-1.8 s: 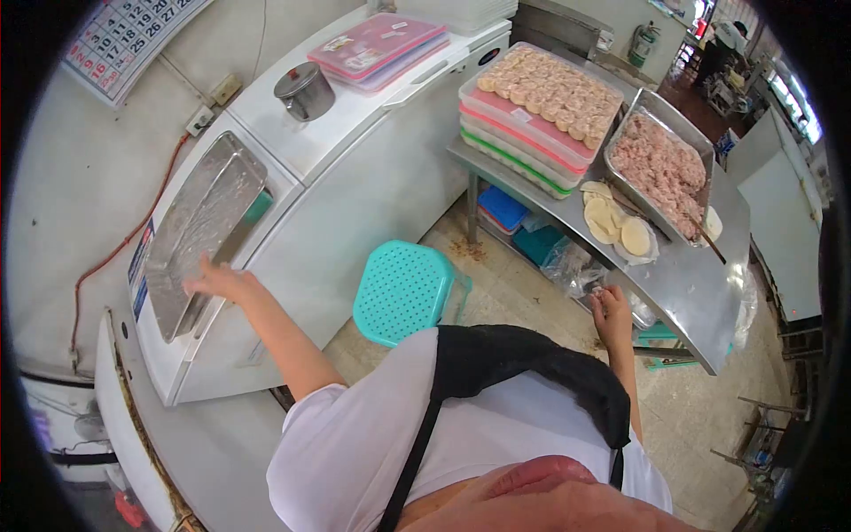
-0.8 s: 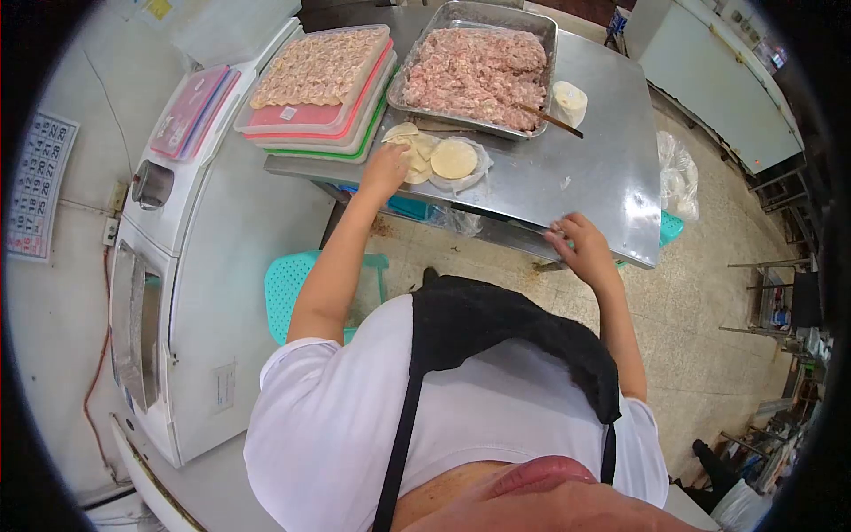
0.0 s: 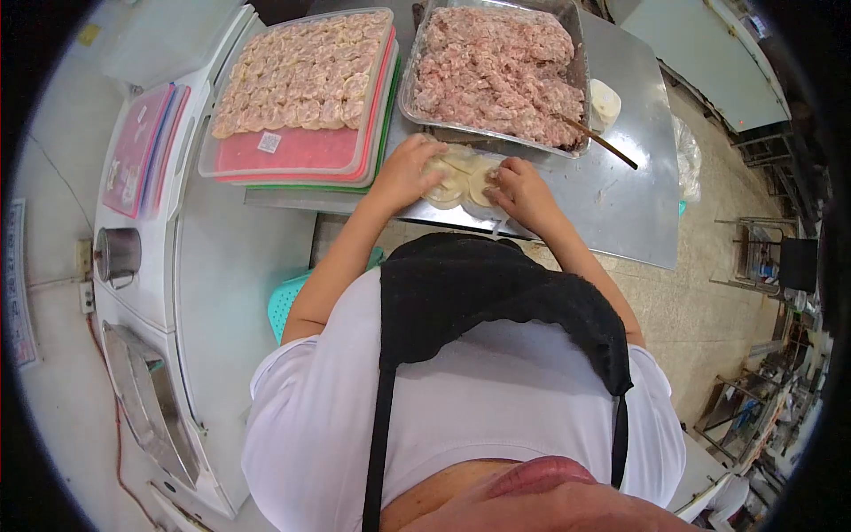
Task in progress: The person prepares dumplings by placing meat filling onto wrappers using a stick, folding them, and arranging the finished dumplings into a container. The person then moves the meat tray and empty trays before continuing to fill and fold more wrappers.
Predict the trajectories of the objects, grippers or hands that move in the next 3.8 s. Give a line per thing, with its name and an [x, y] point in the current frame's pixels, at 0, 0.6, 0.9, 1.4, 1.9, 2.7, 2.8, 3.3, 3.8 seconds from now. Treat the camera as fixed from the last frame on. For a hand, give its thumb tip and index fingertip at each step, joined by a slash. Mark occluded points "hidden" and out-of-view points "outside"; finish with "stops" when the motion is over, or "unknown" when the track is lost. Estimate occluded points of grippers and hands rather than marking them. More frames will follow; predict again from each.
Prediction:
wooden filling stick: [601, 141] [601, 141] [601, 141] [601, 141] [601, 141] [565, 100] [538, 112] [555, 113] [547, 127]
loose pile of dumpling wrappers: [447, 177] [458, 155] [450, 145] [438, 151] [465, 161] [435, 152] stops
round dumpling wrapper: hidden hidden hidden hidden [466, 143] [459, 138] [462, 141] [471, 163] [479, 159]
left hand: [447, 178]/[446, 142] [452, 168]/[451, 145] [445, 155]/[437, 134] [452, 181]/[455, 161] [465, 146]/[458, 138] [451, 131]/[451, 122] [453, 136]/[455, 128] [473, 151]/[475, 146] [482, 143]/[484, 136]
right hand: [490, 194]/[492, 175] [505, 194]/[504, 165] [508, 188]/[508, 165] [497, 200]/[493, 174] [555, 144]/[555, 121] [565, 102]/[571, 105] [551, 113]/[559, 115] [559, 116]/[570, 122] [564, 131]/[565, 143]

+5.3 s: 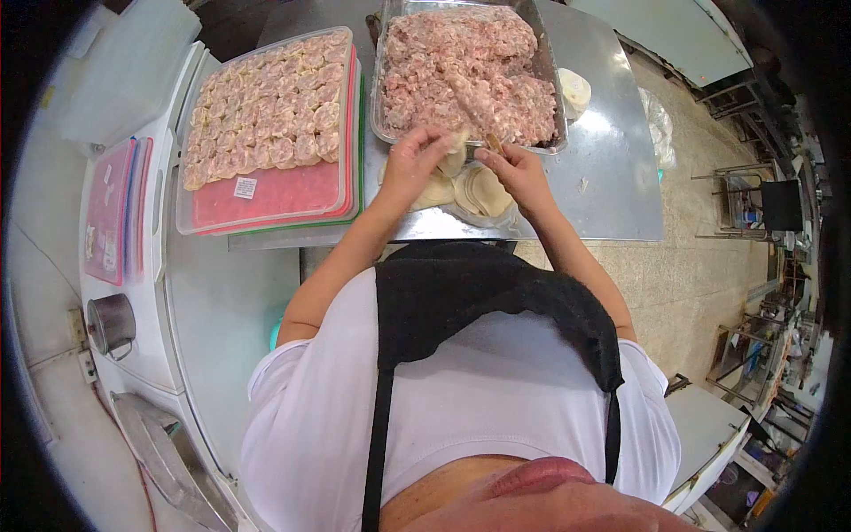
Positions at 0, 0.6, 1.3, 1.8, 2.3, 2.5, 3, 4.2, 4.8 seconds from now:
wooden filling stick: [479, 122] [483, 122] [493, 154] [532, 109] [516, 102] [541, 95] [571, 84] [552, 93] [548, 76]
round dumpling wrapper: [452, 152] [460, 162] [417, 131] [449, 114] [454, 97] [470, 87] [529, 78] [512, 90] [491, 86]
left hand: [444, 135]/[448, 132] [465, 152]/[459, 150] [398, 124]/[404, 112] [426, 90]/[446, 79] [404, 62]/[445, 47] [418, 51]/[466, 48] [547, 81]/[534, 26] [532, 105]/[528, 79] [522, 98]/[504, 61]
right hand: [481, 152]/[485, 162] [477, 147]/[483, 155] [498, 180]/[511, 183] [539, 122]/[535, 131] [559, 123]/[564, 122] [581, 112]/[574, 107] [619, 99]/[618, 105] [598, 95]/[587, 91] [580, 88]/[572, 87]

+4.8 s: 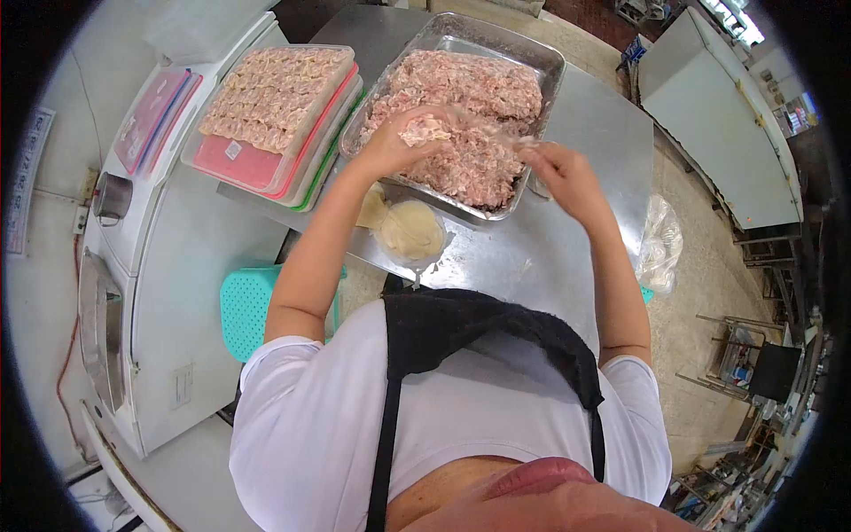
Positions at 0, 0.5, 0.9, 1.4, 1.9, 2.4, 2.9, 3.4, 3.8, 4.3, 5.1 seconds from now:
wooden filling stick: [503, 138] [511, 155] [460, 166] [427, 141] [410, 163] [400, 170] [400, 175] [418, 143] [506, 138] [495, 143] [444, 180]
round dumpling wrapper: [423, 132] [421, 137] [424, 154] [360, 130] [212, 137] [271, 163] stops
round dumpling wrapper: hidden hidden hidden hidden hidden hidden hidden [384, 225] [427, 238] [411, 213] [380, 199]
left hand: [447, 150]/[447, 111] [440, 155]/[434, 126] [445, 174]/[450, 147] [382, 151]/[380, 109] [215, 148]/[210, 125] [269, 177]/[276, 125] [262, 172]/[266, 122] [298, 167]/[305, 115] [428, 246]/[441, 226] [404, 200]/[404, 199] [366, 171]/[375, 173]
right hand: [523, 156]/[523, 155] [515, 164]/[518, 161] [504, 178]/[500, 174] [459, 155]/[469, 149] [420, 178]/[420, 176] [399, 209]/[401, 205] [396, 210]/[402, 205] [443, 181]/[450, 168] [525, 154]/[528, 156] [519, 156]/[522, 157] [468, 183]/[477, 189]

